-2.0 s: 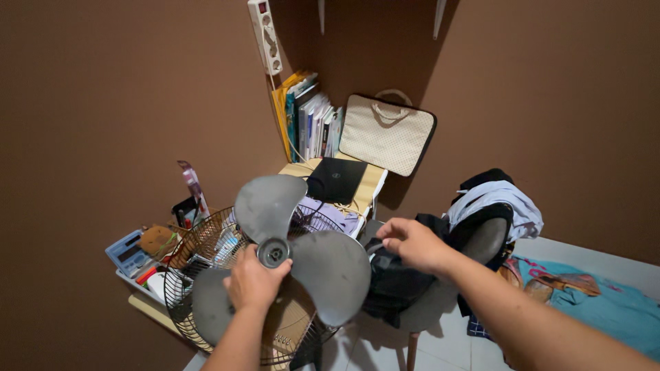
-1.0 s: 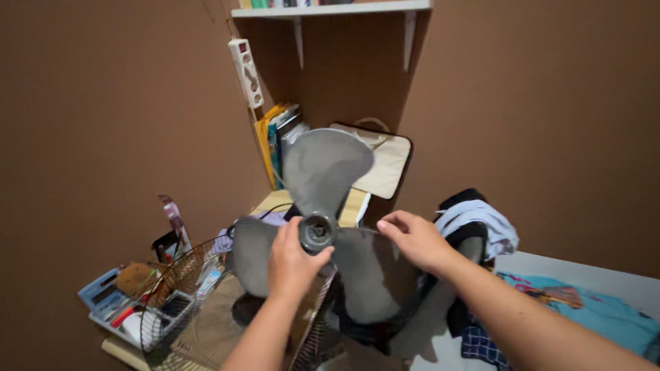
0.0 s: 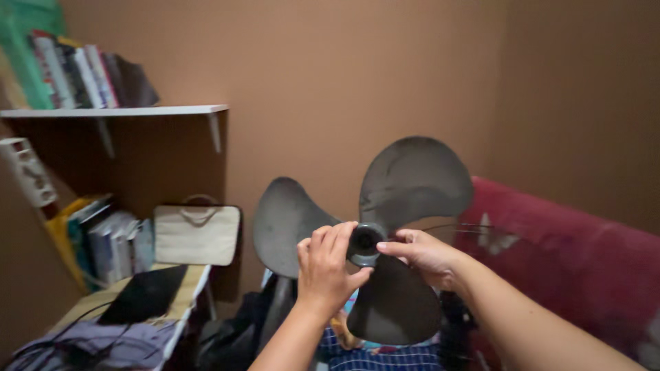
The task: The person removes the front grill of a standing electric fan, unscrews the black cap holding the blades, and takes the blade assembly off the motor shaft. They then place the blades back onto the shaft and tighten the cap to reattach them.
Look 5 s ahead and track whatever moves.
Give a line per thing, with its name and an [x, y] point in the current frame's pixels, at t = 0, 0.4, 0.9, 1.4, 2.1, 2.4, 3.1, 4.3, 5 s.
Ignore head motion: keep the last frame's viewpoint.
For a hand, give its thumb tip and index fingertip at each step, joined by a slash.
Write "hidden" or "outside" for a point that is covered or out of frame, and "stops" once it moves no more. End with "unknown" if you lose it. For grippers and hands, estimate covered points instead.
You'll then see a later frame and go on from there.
gray three-blade fan propeller: [364, 243] [465, 236] [532, 248] [544, 244] [545, 301] [535, 324] [514, 335] [480, 326] [477, 330]
left hand: [367, 272]/[353, 224] [469, 268]/[451, 215] [511, 260]/[482, 218] [500, 243]/[485, 221] [474, 265]/[470, 262] [478, 331]/[467, 305] [506, 343]/[502, 335] [464, 324]/[479, 336] [467, 352]/[470, 348]
right hand: [380, 246]/[379, 246] [476, 245]/[477, 241] [555, 251]/[557, 221] [562, 245]/[575, 229] [562, 302]/[566, 287] [554, 328]/[556, 314] [523, 341]/[524, 331] [506, 349]/[499, 330] [495, 338]/[487, 334]

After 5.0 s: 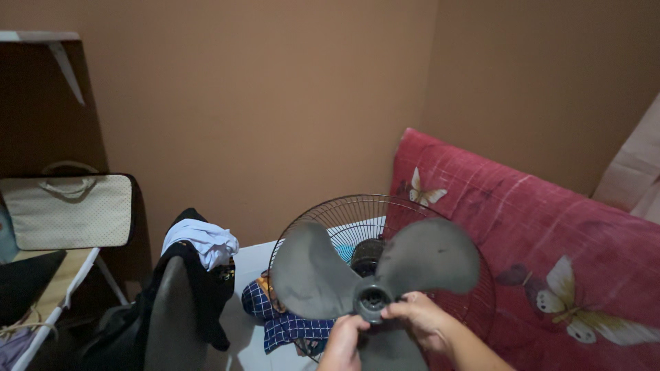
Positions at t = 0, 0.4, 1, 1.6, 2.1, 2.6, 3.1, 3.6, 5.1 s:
gray three-blade fan propeller: [372, 301] [379, 309] [377, 312] [379, 320] [382, 316] [360, 312] [352, 315] [352, 316] [359, 303]
left hand: [364, 322]/[368, 317] [371, 323]/[375, 320] [372, 319]/[368, 309] [374, 322]/[369, 313] [375, 324]/[364, 317] [355, 319]/[342, 310] [351, 324]/[334, 310] [347, 308]/[345, 321] [354, 293]/[331, 308]
right hand: [385, 313]/[380, 307] [387, 324]/[382, 314] [384, 327]/[381, 319] [385, 335]/[387, 328] [395, 339]/[409, 332] [406, 281]/[402, 277] [388, 293]/[369, 284] [365, 294]/[359, 290] [377, 297]/[366, 294]

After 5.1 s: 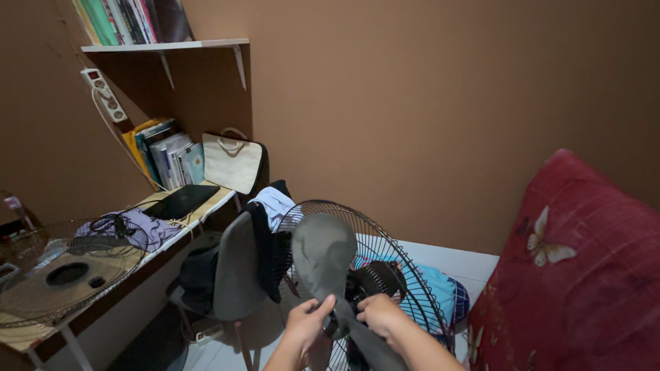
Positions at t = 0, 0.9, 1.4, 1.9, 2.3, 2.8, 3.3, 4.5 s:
gray three-blade fan propeller: [338, 312] [340, 310] [337, 313] [332, 315] [327, 313] [327, 319] stops
left hand: [331, 299]/[317, 303] [331, 316]/[328, 316] [326, 317]/[322, 315] [317, 320]/[313, 322] [314, 321]/[312, 320] [316, 326]/[313, 325] [280, 291]/[281, 291] outside
right hand: [361, 317]/[357, 310] [363, 314]/[349, 313] [361, 320]/[342, 317] [356, 324]/[343, 316] [348, 325]/[334, 312] [357, 320]/[344, 313] [321, 291]/[328, 290] [55, 255]/[56, 256]

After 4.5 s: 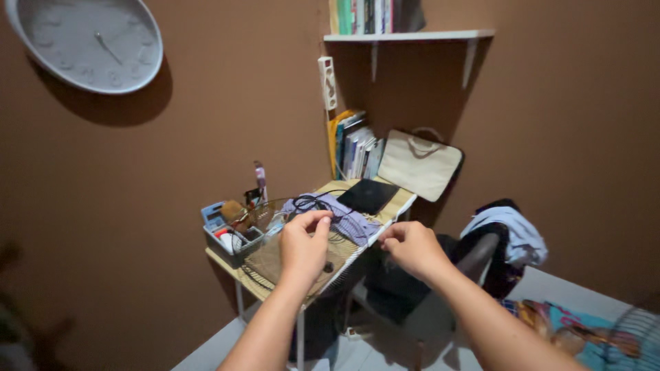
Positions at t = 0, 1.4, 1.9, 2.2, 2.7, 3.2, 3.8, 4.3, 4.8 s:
small black blade cap: [328, 267] [333, 254] [338, 244] [362, 233] [469, 235] outside outside outside outside
left hand: [327, 219]/[329, 214] [333, 255]/[336, 245] [341, 240]/[338, 232] [363, 235]/[364, 227] [463, 228]/[464, 223] outside outside outside outside
right hand: [388, 240]/[382, 240] [343, 244]/[342, 240] [345, 243]/[344, 239] [366, 227]/[364, 225] [473, 232]/[472, 234] outside outside outside outside

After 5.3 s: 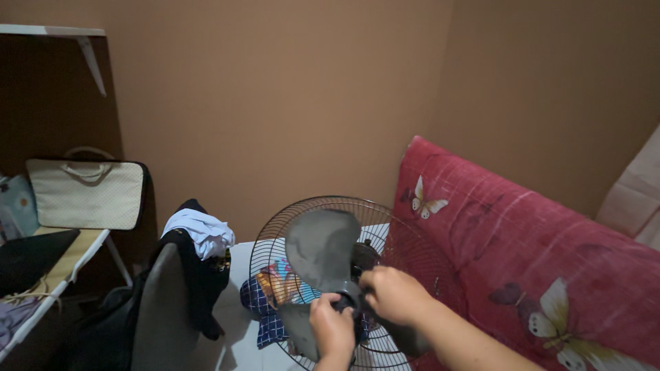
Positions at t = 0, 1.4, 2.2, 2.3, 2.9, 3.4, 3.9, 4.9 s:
left hand: [349, 310]/[338, 300] [328, 294]/[336, 308] [341, 306]/[326, 299] [341, 308]/[327, 304] [336, 305]/[324, 297] [327, 316]/[322, 297] [335, 304]/[333, 307] [345, 301]/[329, 298]
right hand: [370, 299]/[365, 288] [385, 317]/[373, 310] [381, 310]/[367, 307] [378, 310]/[371, 308] [383, 309]/[371, 306] stops

